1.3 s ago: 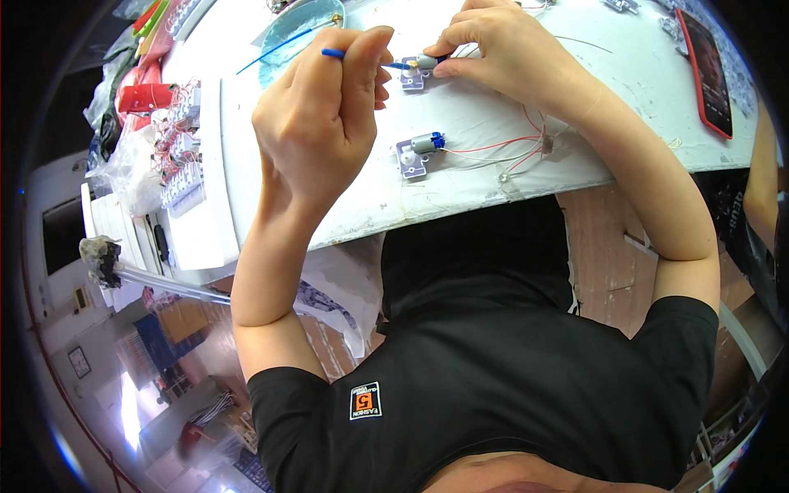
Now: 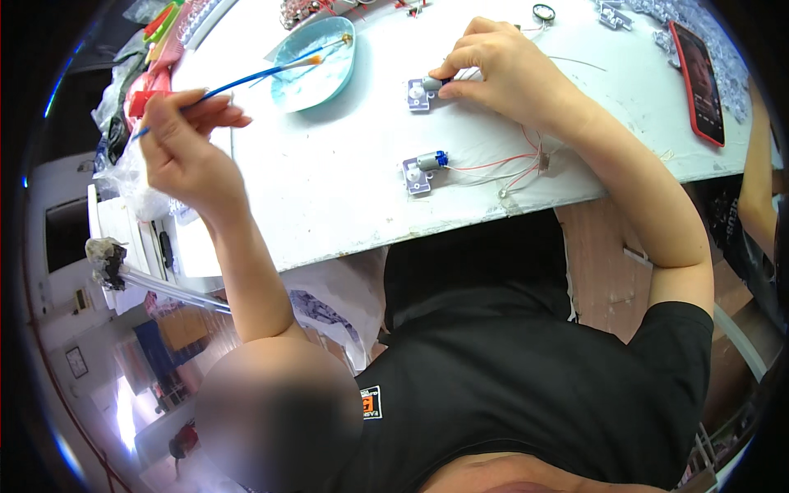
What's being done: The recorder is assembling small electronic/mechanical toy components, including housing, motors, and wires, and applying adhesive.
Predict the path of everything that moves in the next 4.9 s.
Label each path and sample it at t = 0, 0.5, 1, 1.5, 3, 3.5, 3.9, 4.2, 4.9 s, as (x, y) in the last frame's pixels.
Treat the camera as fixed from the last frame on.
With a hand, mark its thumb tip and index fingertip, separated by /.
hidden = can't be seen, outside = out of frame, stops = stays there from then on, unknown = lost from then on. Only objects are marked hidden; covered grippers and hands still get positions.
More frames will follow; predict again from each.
blue-handled glue brush: (232, 85) (266, 112) (274, 116) stops
left hand: (156, 106)/(202, 90) (219, 127)/(245, 117) (244, 167)/(264, 155) (258, 190)/(253, 144) (358, 180)/(363, 165) (356, 176)/(353, 150) (284, 165)/(270, 123) (230, 41)/(209, 14) (228, 36)/(235, 34)
right hand: (447, 88)/(441, 71) (468, 85)/(448, 70) (467, 81)/(454, 64) (479, 78)/(463, 59) (518, 98)/(507, 80) (611, 115)/(605, 93) (571, 135)/(569, 113) (574, 147)/(575, 127) (571, 140)/(574, 120)

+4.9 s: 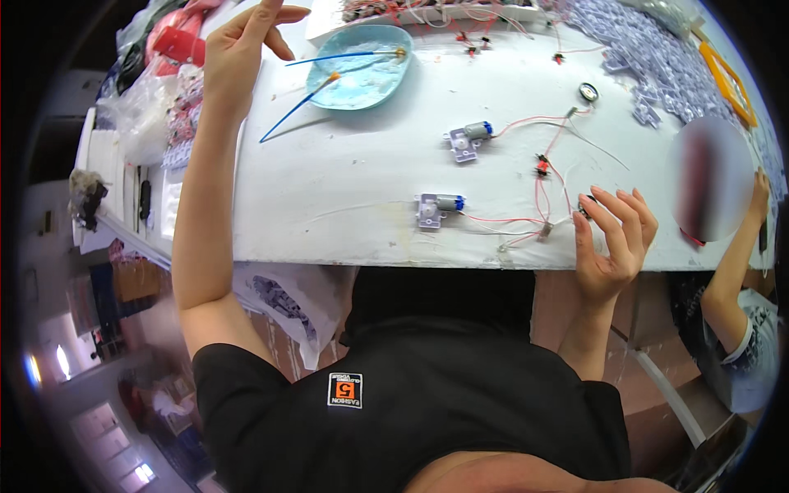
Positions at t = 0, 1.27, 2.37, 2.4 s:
left hand: (290, 8)/(296, 9) (76, 149)/(93, 119) (327, 265)/(299, 270) (328, 266)/(300, 270)
right hand: (573, 214)/(582, 199) (596, 200)/(597, 186) (631, 179)/(632, 168) (632, 178)/(633, 167)

